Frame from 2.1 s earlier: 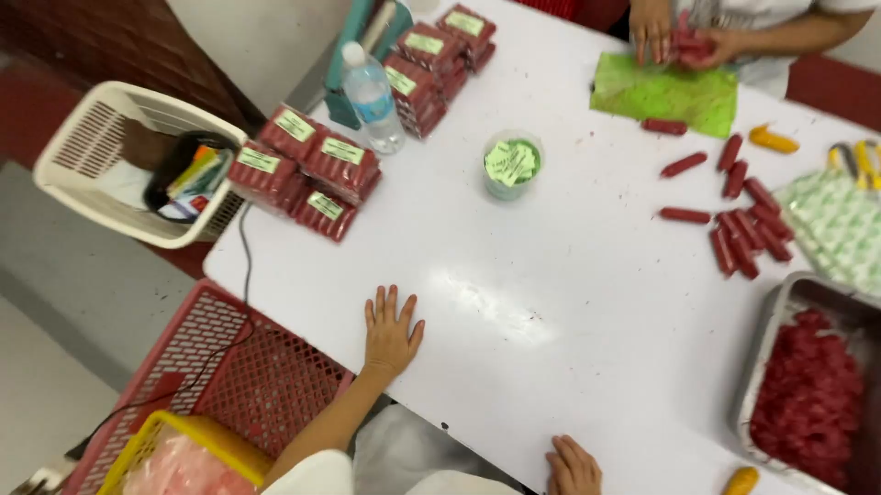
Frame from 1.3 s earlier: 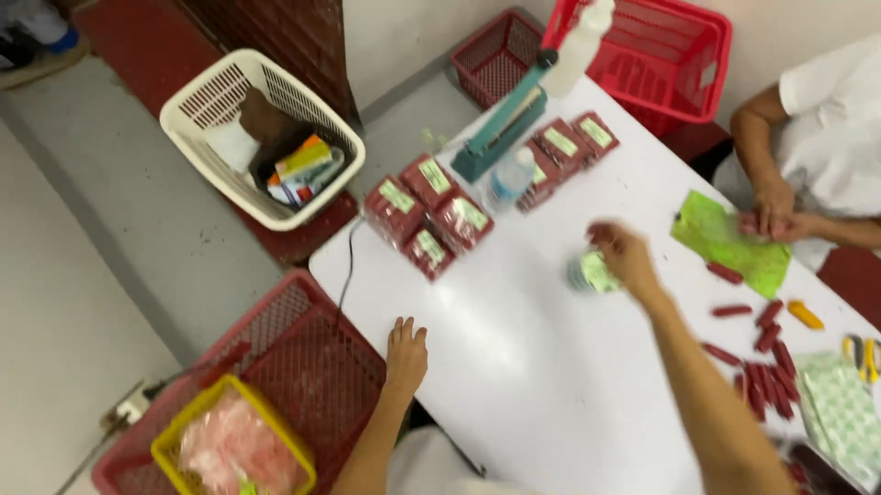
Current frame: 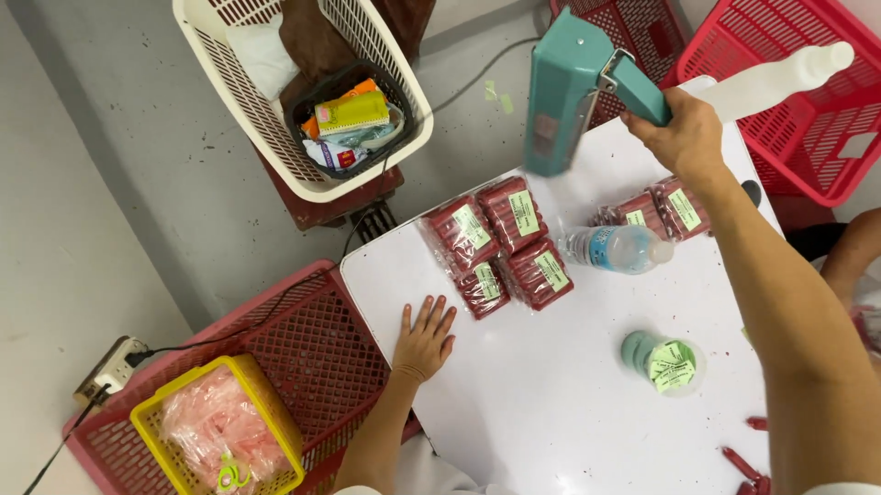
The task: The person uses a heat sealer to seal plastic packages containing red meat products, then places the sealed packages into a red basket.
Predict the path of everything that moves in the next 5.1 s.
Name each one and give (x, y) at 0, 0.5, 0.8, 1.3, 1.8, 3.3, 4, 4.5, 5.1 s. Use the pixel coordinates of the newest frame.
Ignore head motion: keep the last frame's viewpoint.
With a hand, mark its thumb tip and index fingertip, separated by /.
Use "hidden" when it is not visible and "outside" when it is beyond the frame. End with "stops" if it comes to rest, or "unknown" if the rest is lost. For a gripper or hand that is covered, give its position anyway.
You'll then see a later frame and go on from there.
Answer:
teal heat sealer: (592, 89) (533, 220) (597, 492) outside outside (595, 469) (601, 487) stops
left hand: (454, 336)/(455, 306) (448, 334)/(451, 306) (452, 325)/(450, 295) outside/(551, 443) (560, 385)/(542, 368) (409, 484)/(409, 477) (475, 417)/(494, 406) (478, 429)/(497, 414) (481, 424)/(496, 412)
right hand: (628, 117)/(654, 117) (587, 282)/(619, 239) outside outside outside outside outside outside (513, 484)/(508, 480)

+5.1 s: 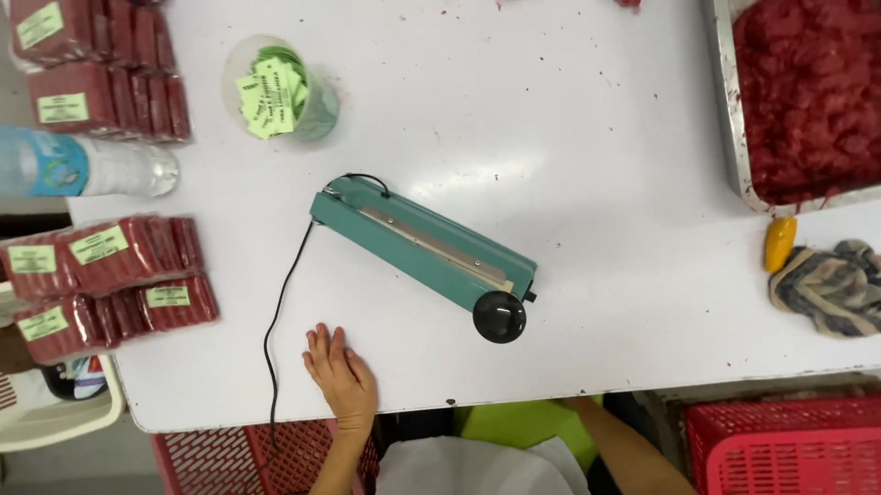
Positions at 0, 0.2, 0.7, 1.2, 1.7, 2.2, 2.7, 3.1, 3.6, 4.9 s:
labelled pack of red sausages: (113, 252) (113, 252) (113, 252) (113, 252) (113, 252) (167, 256) (313, 371) (410, 392) (392, 294) (407, 275)
lime green plastic stool: (530, 426) (550, 425) hidden hidden hidden hidden hidden hidden hidden hidden
left hand: (345, 354)/(338, 330) (344, 356)/(336, 331) (344, 355)/(337, 329) (354, 357)/(342, 331) (385, 341)/(372, 320) (187, 279)/(205, 269) (295, 341)/(321, 323) (417, 353)/(423, 336) (392, 255)/(402, 257) (402, 247)/(416, 244)
right hand: (555, 286)/(552, 289) (564, 272)/(561, 272) (577, 271)/(571, 263) (581, 389)/(580, 368) (412, 353)/(406, 353) (206, 255)/(189, 202) (372, 299)/(383, 274) (455, 290)/(470, 250) (463, 262)/(487, 253) (469, 243)/(489, 248)

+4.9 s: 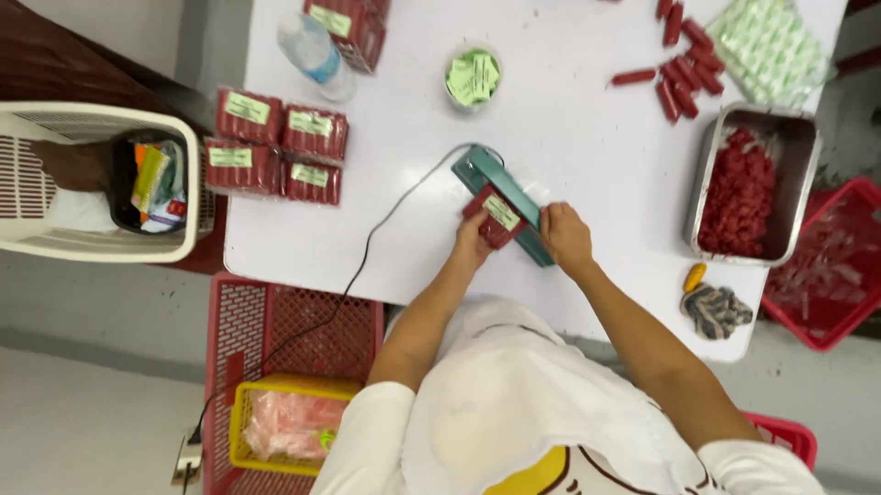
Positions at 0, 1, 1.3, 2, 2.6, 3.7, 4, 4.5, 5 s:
labelled pack of red sausages: (496, 216) (436, 251) (416, 250) (423, 245) stops
labelled pack of red sausages: (311, 182) (311, 182) (311, 182) (323, 188) (459, 249) (492, 224) (494, 220) stops
left hand: (490, 199)/(490, 202) (426, 233)/(429, 237) (413, 237)/(413, 243) (337, 184)/(328, 200) (462, 233)/(459, 222) (490, 211)/(489, 210) (489, 201)/(492, 206) (452, 209)/(472, 214) (466, 205)/(482, 202)
right hand: (543, 209)/(550, 218) (455, 255)/(461, 238) (454, 258)/(459, 253) (485, 272)/(487, 268) (479, 228)/(483, 226) (552, 215)/(562, 226) (544, 219)/(554, 228) (547, 221)/(554, 231) (551, 213)/(558, 224)

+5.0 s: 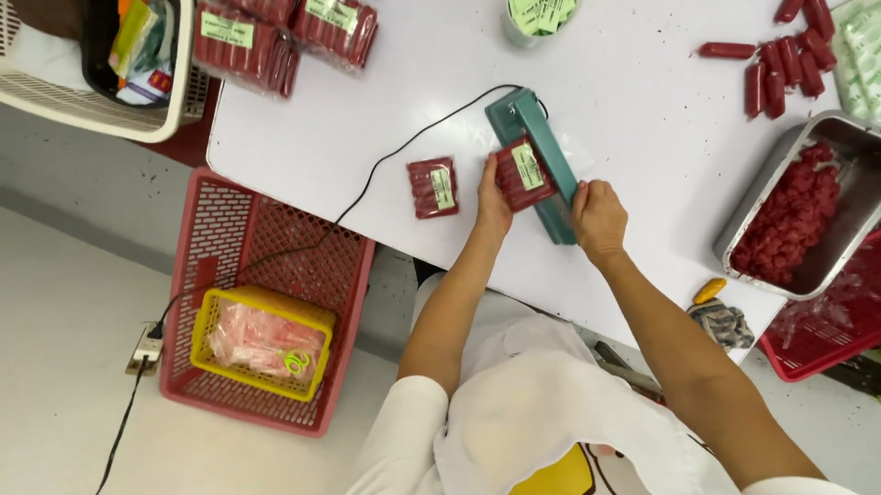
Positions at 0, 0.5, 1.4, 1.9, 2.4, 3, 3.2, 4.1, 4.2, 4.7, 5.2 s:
labelled pack of red sausages: (523, 173) (502, 217) (429, 184) (429, 184) (429, 184) (429, 184) (429, 184) (429, 184) (429, 184) hidden hidden
labelled pack of red sausages: (335, 25) (335, 25) (336, 18) (430, 149) (501, 221) (522, 174) (524, 173) (518, 185) (509, 200) (428, 181) (428, 177)
left hand: (492, 150)/(509, 152) (494, 205)/(492, 200) (401, 177)/(392, 173) (431, 124)/(439, 121) (508, 205)/(504, 198) (516, 150)/(508, 156) (494, 147)/(495, 161) (509, 178)/(501, 173) (498, 195)/(490, 190) (438, 189)/(412, 174) (418, 199)/(394, 172)
right hand: (583, 183)/(586, 197) (520, 199)/(530, 185) (359, 45)/outside (423, 145)/(444, 129) (570, 183)/(589, 182) (574, 183)/(580, 194) (573, 184)/(578, 195) (588, 178)/(591, 183) (582, 178)/(586, 166) (446, 187)/(465, 167) (352, 30)/outside

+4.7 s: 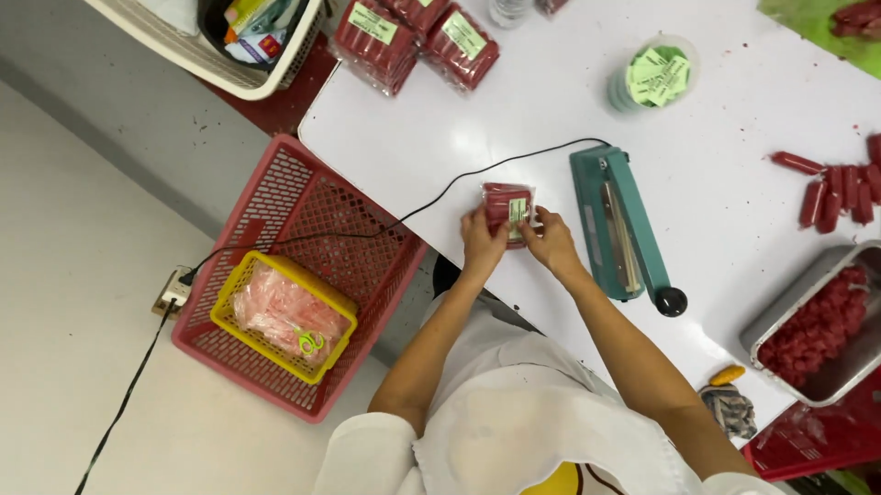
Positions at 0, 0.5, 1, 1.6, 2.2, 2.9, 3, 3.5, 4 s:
labelled pack of red sausages: (461, 45) (464, 43) (495, 163) (568, 275) (595, 230) (592, 228) (591, 228) (588, 239) (516, 239)
left hand: (510, 222)/(486, 201) (487, 226)/(468, 194) (493, 141)/(492, 142) (577, 258)/(566, 249) (590, 212)/(582, 211) (590, 215)/(572, 209) (584, 209)/(568, 208) (583, 229)/(573, 218) (517, 222)/(506, 208)
right hand: (517, 223)/(536, 208) (473, 60)/(496, 21) (489, 171)/(501, 160) (636, 253)/(660, 252) (637, 252)/(636, 265) (637, 251)/(634, 263) (638, 250)/(635, 261) (658, 249)/(659, 257) (529, 241)/(543, 217)

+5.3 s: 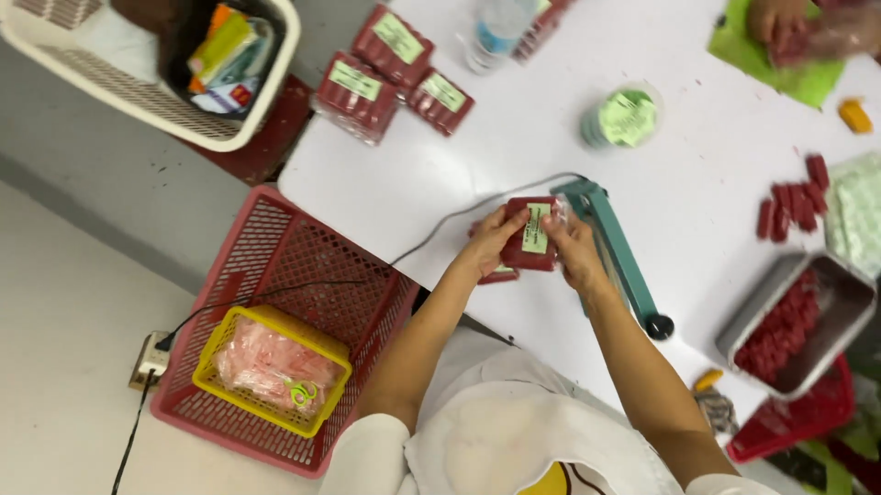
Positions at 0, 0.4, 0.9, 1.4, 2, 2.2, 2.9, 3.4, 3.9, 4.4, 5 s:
teal heat sealer: (608, 252) (608, 252) (595, 243) (587, 240) (583, 241) (584, 239) (603, 247) stops
labelled pack of red sausages: (531, 232) (553, 304) (579, 256) (575, 256) (571, 252) (572, 250) (572, 290) (487, 246) (487, 247) (544, 325) outside
left hand: (538, 210)/(521, 202) (565, 296)/(550, 280) (581, 241)/(567, 238) (573, 239)/(559, 236) (554, 256)/(545, 259) (554, 253)/(546, 255) (569, 286)/(559, 272) (490, 251)/(458, 226) (500, 213)/(500, 228) (558, 297)/(550, 304) outside/(620, 478)
right hand: (536, 214)/(537, 213) (633, 269)/(650, 265) (616, 271)/(620, 282) (614, 271)/(613, 283) (616, 268)/(615, 278) (620, 265)/(617, 274) (589, 274)/(591, 267) (494, 247)/(510, 233) (515, 230)/(507, 233) (567, 345)/(582, 338) outside

